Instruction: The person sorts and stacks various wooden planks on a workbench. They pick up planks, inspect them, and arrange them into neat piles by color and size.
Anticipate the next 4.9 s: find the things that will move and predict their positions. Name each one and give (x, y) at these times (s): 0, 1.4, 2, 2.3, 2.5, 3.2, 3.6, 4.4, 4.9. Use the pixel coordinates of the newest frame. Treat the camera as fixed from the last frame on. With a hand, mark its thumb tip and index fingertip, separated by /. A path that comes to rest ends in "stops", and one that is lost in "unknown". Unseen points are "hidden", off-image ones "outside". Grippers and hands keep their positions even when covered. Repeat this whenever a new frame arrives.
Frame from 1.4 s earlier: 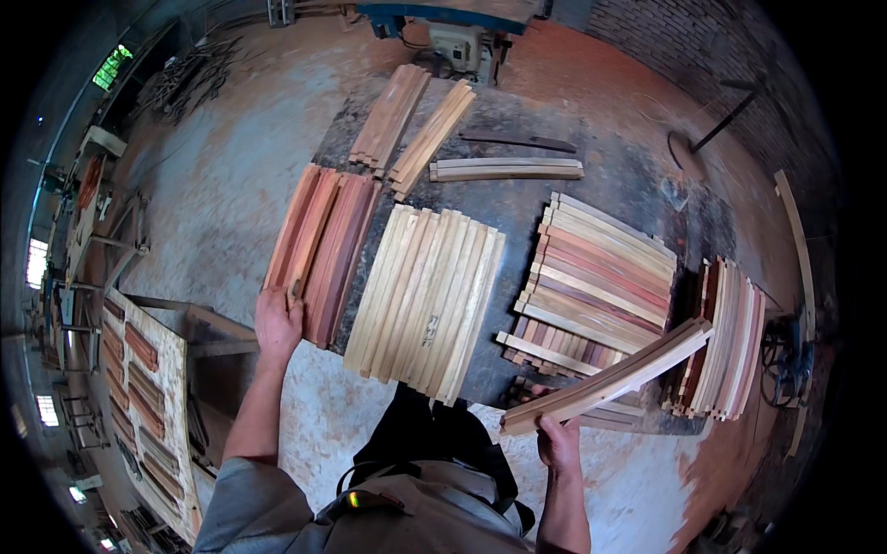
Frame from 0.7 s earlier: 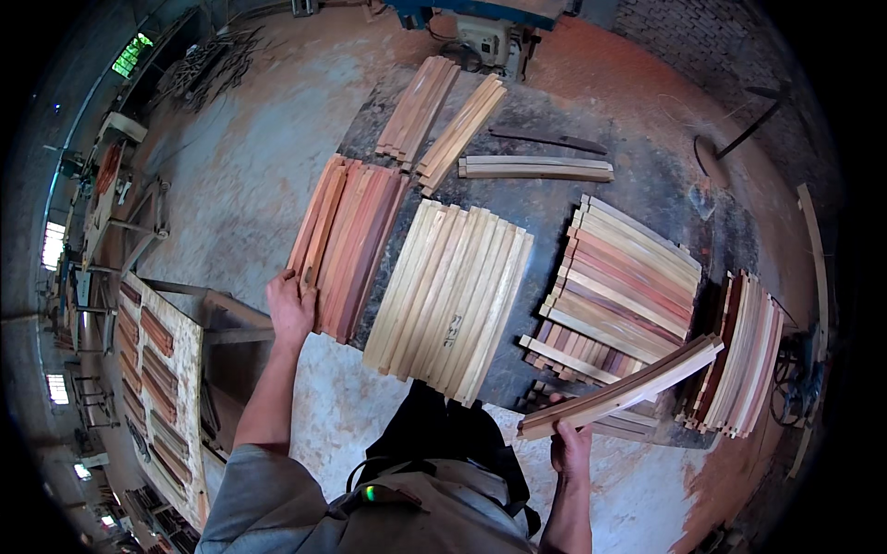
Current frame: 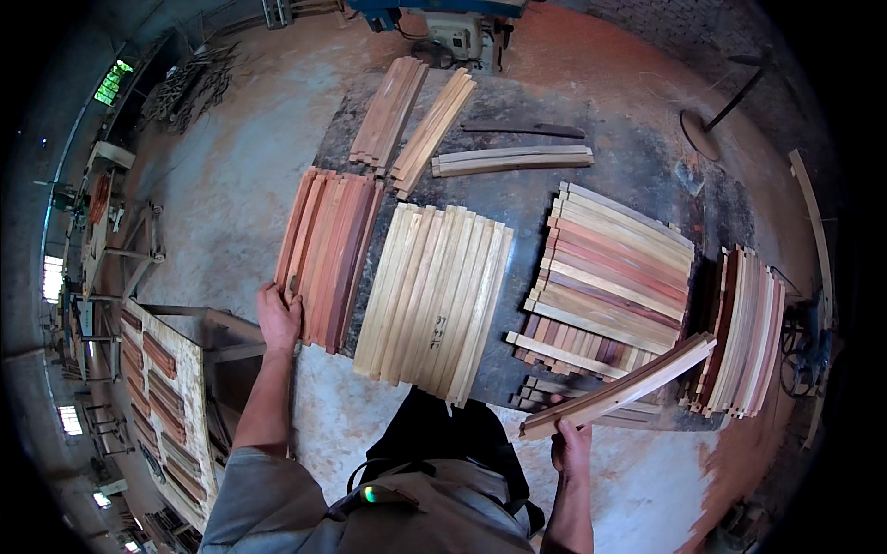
pale pinkish curved plank with a knot: (621, 389) (621, 441) (616, 431) (617, 432) (616, 432) (615, 433) (618, 426) (622, 416) (607, 420)
left hand: (294, 298)/(277, 285) (544, 350)/(554, 338) (531, 299)/(515, 282) (521, 317)/(515, 288) (512, 328)/(525, 304) (519, 332)/(534, 312) (530, 340)/(537, 319) (538, 340)/(537, 326) (535, 332)/(537, 311)
right hand: (561, 418)/(565, 399) (558, 456)/(564, 441) (554, 451)/(560, 437) (554, 450)/(560, 438) (554, 450)/(560, 437) (555, 450)/(560, 438) (563, 447)/(568, 436) (558, 440)/(560, 429) (550, 443)/(554, 430)

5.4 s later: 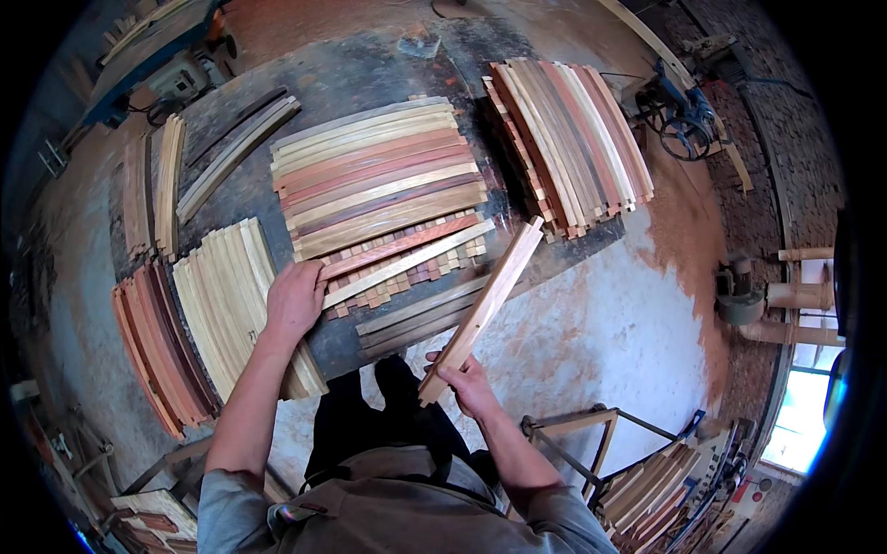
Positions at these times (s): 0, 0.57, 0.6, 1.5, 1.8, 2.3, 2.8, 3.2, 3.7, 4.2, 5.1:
pale pinkish curved plank with a knot: (484, 310) (484, 306) (485, 303) (449, 284) (457, 282) (481, 308) (495, 326) (493, 323) (501, 327) (494, 314) (483, 294)
two-tone red and cream plank: (399, 245) (361, 237) (349, 237) (131, 357) (140, 363) stops
cream plank: (409, 263) (409, 263) (409, 263) (409, 263) (409, 263) (418, 256) (412, 258) (406, 235) (404, 232) (409, 245) (207, 306)
pair of tan planks: (389, 219) (389, 219) (389, 219) (389, 219) (389, 219) (389, 219) (389, 219) (389, 219) (399, 217) (402, 228) (190, 311)
left hand: (322, 281)/(319, 266) (299, 312)/(305, 302) (292, 318)/(300, 307) (174, 396)/(163, 396) (173, 398)/(156, 395) (353, 305)/(346, 286) (341, 289)/(340, 278) (335, 271)/(332, 255) (338, 264)/(312, 231) (340, 285)/(312, 251) (225, 364)/(198, 366)
right hand: (439, 367)/(437, 354) (442, 365)/(441, 351) (443, 365)/(441, 350) (426, 355)/(422, 336) (422, 359)/(421, 341) (437, 373)/(437, 356) (447, 383)/(447, 367) (446, 382)/(448, 365) (456, 383)/(457, 368) (451, 375)/(452, 360) (449, 360)/(450, 343)

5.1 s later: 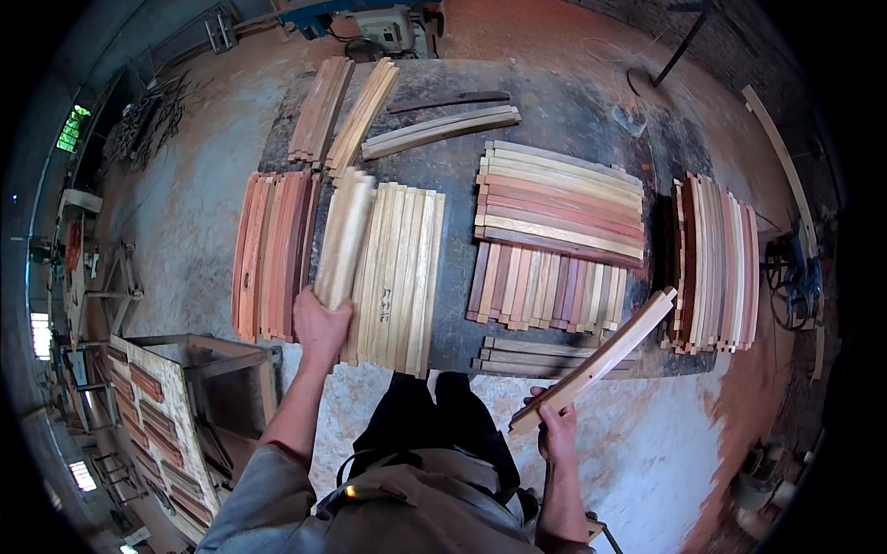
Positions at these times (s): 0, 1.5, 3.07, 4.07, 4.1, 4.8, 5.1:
pale pinkish curved plank with a knot: (599, 363) (588, 393) (590, 344) (585, 377) (585, 376) (580, 339) (585, 352)
dark purplish-brown plank: (559, 248) (558, 249) (268, 241) (268, 249) stops
yellowish plank: (560, 234) (560, 234) (560, 234) (558, 255) (557, 258) (549, 328) (527, 310)
left hand: (342, 302)/(310, 288) (476, 228)/(468, 223) (270, 284)/(256, 287) (477, 239)/(473, 246) (475, 247)/(471, 256) (487, 378)/(490, 376) (463, 403)/(483, 384)
right hand: (543, 404)/(549, 390) (528, 421)/(534, 409) (539, 393)/(544, 378) (526, 408)/(531, 397) (526, 407)/(531, 396) (542, 364)/(541, 363) (551, 380)/(549, 381)

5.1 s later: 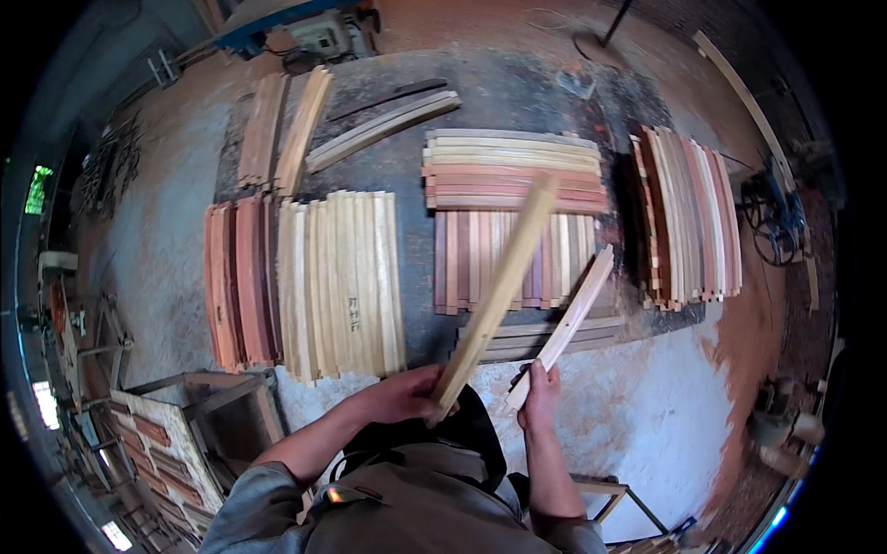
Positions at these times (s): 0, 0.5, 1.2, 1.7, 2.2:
yellowish plank: (495, 296) (312, 281) hidden hidden hidden
pinkish-brown plank: (510, 205) (510, 205) (518, 203) (522, 223) (511, 253)
salmon-red plank: (510, 195) (510, 195) (510, 195) (520, 211) (511, 232)
left hand: (445, 400)/(462, 378) (325, 325)/(308, 316) (428, 197)/(416, 191) (433, 221)/(431, 229) (434, 283)/(426, 286)
right hand: (535, 360)/(533, 362) (534, 357)/(533, 357) (519, 372)/(520, 372) stops

